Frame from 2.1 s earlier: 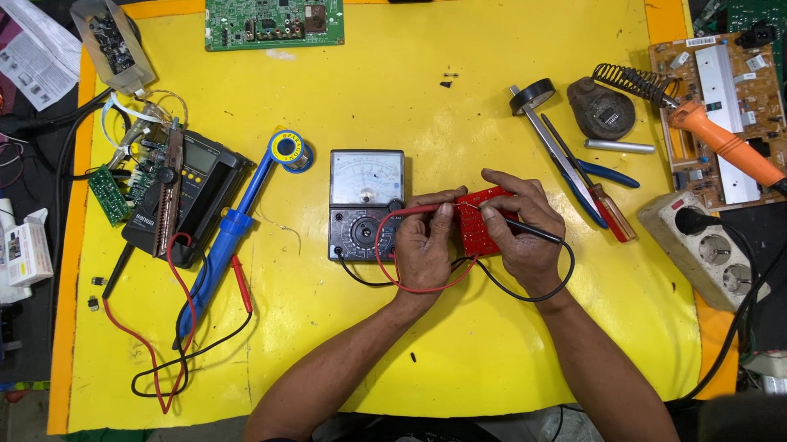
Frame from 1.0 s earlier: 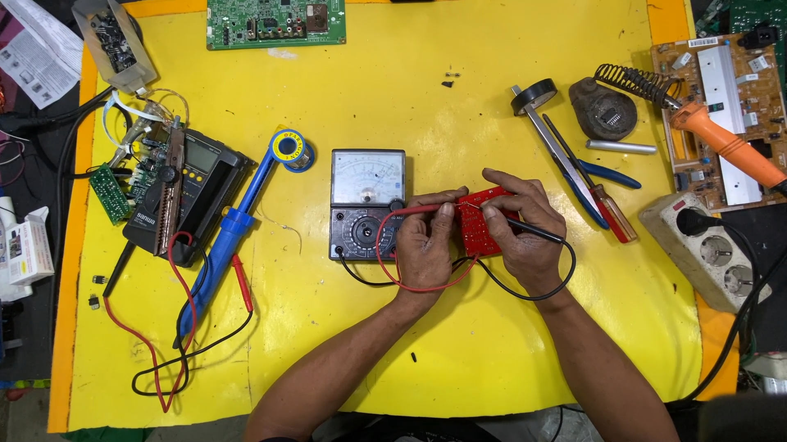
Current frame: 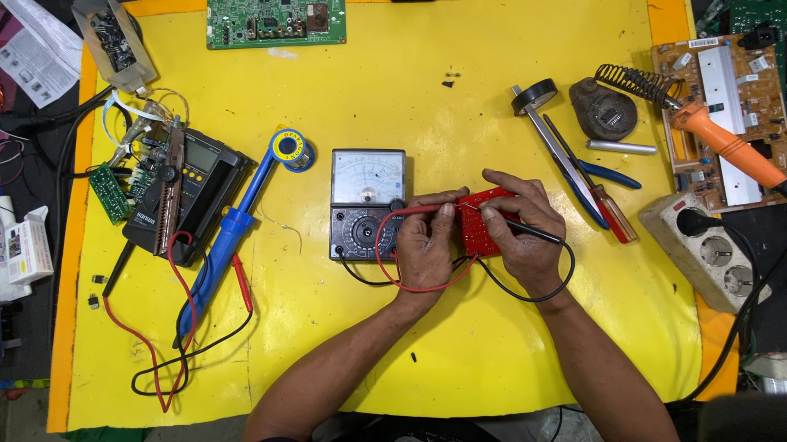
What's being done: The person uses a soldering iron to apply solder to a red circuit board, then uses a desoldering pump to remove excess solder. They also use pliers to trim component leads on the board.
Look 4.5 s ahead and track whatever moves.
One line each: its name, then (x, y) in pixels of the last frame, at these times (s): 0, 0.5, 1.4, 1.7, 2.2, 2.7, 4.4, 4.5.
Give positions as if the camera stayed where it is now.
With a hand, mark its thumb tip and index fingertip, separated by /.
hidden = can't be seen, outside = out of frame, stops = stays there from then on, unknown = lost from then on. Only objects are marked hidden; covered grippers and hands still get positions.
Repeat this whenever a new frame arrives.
red circuit board: (484, 222) (485, 222) (484, 223) (483, 223) (480, 227) (489, 228) (459, 213) (459, 213)
red multimeter probe: (427, 209) (427, 208) (429, 208) (429, 209) (433, 203) (439, 202) (429, 295) (429, 295)
black multimeter probe: (528, 228) (528, 228) (526, 229) (525, 229) (525, 227) (543, 214) (545, 255) (545, 255)
orange soldering iron: (698, 123) (698, 123) (698, 123) (698, 123) (698, 123) (698, 123) hidden (712, 214)
left hand: (449, 205)/(456, 201) (448, 204)/(455, 200) (450, 204)/(459, 198) (450, 202)/(459, 197) (450, 201)/(459, 193) (459, 199)/(466, 192) (269, 203)/(262, 174) (308, 179)/(275, 127)
right hand: (485, 205)/(482, 206) (486, 205)/(482, 206) (483, 206)/(478, 207) (481, 206)/(476, 206) (476, 213)/(475, 205) (506, 200)/(507, 189) unknown

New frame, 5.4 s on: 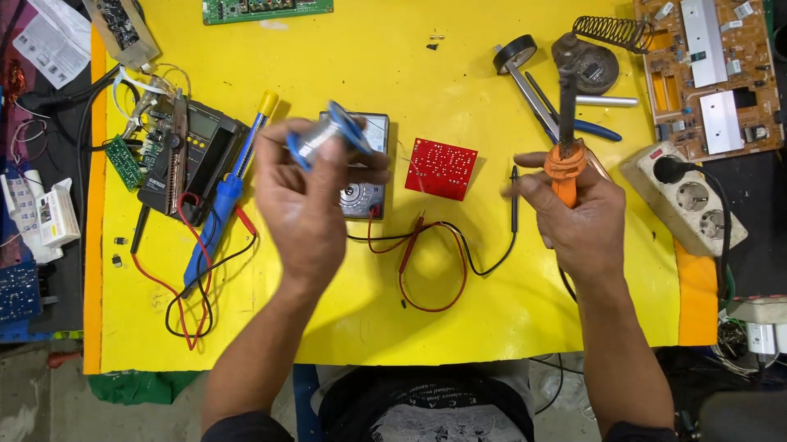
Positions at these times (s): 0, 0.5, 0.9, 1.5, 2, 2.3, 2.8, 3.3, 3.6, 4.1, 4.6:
orange soldering iron: (564, 172) (518, 202) (555, 193) (522, 197) (554, 189) (547, 211) stops
blue solder wire spool: (327, 139) (386, 162) (386, 227) (352, 247) stops
left hand: (336, 144)/(322, 135) (401, 169)/(370, 152) (397, 229)/(379, 201) (443, 234)/(433, 199) (445, 182)/(442, 173) (447, 178)/(444, 176) stops
right hand: (524, 176)/(523, 164) (480, 231)/(469, 214) (514, 217)/(512, 210) (494, 218)/(495, 213) (557, 200)/(566, 186) (547, 220)/(555, 204) (546, 221)/(551, 203) (541, 220)/(546, 202) (541, 221)/(546, 202) (541, 220)/(548, 203) (547, 217)/(553, 200)

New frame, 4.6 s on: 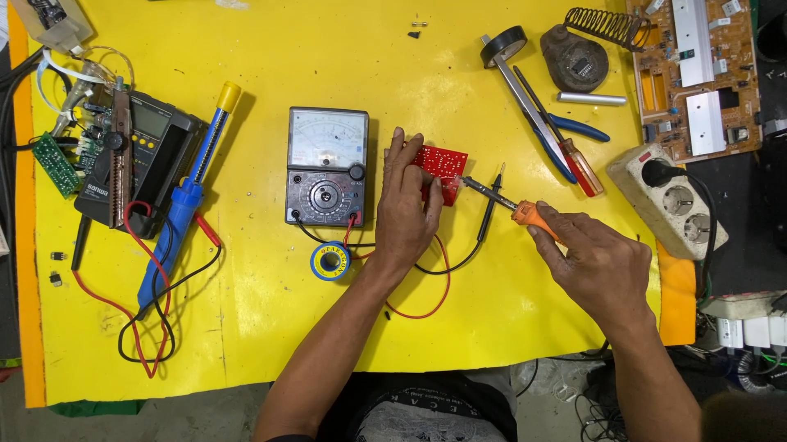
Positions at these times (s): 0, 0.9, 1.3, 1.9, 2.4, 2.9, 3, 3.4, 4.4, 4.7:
left hand: (435, 178)/(431, 182) (435, 176)/(430, 179) (437, 177)/(431, 180) (436, 178)/(432, 179) (435, 179)/(432, 181) (436, 176)/(433, 181) (437, 176)/(433, 180) (437, 176)/(432, 179) (439, 191)/(436, 157) (440, 194)/(425, 137)

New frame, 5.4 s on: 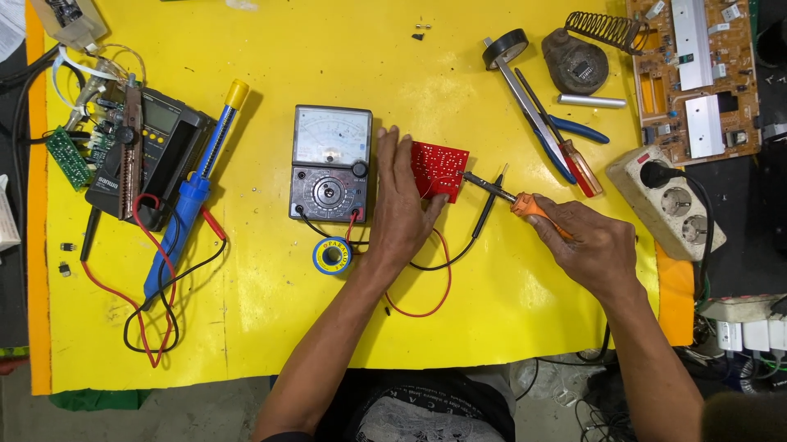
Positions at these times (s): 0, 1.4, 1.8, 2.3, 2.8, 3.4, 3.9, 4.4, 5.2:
red circuit board: (435, 171) (441, 150) (440, 155) stops
orange soldering iron: (531, 209) (520, 180) (531, 219) (517, 226) (516, 227) (526, 222) (520, 229) stops
right hand: (533, 217)/(536, 196) (494, 193)/(503, 195) (532, 228)/(539, 197) (522, 238)/(513, 213) (521, 238)/(514, 213) (530, 232)/(526, 204) (526, 239)/(514, 220) stops

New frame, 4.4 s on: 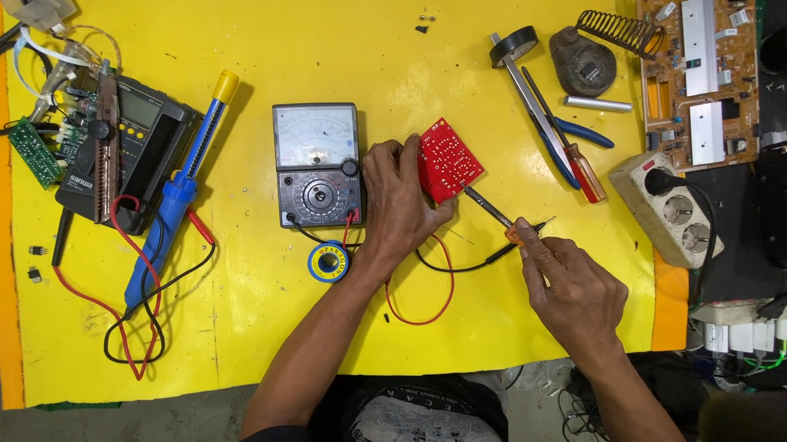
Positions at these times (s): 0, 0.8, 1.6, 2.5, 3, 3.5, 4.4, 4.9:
orange soldering iron: (523, 238) (521, 237) (522, 239) (537, 232) (526, 241) (524, 242) (523, 240) (542, 235)
right hand: (529, 248)/(518, 231) (530, 250)/(519, 233) (529, 248)/(516, 226) (540, 240)/(539, 212) (532, 250)/(527, 225) (531, 252)/(524, 225) (527, 247)/(521, 219) (546, 246)/(549, 215)

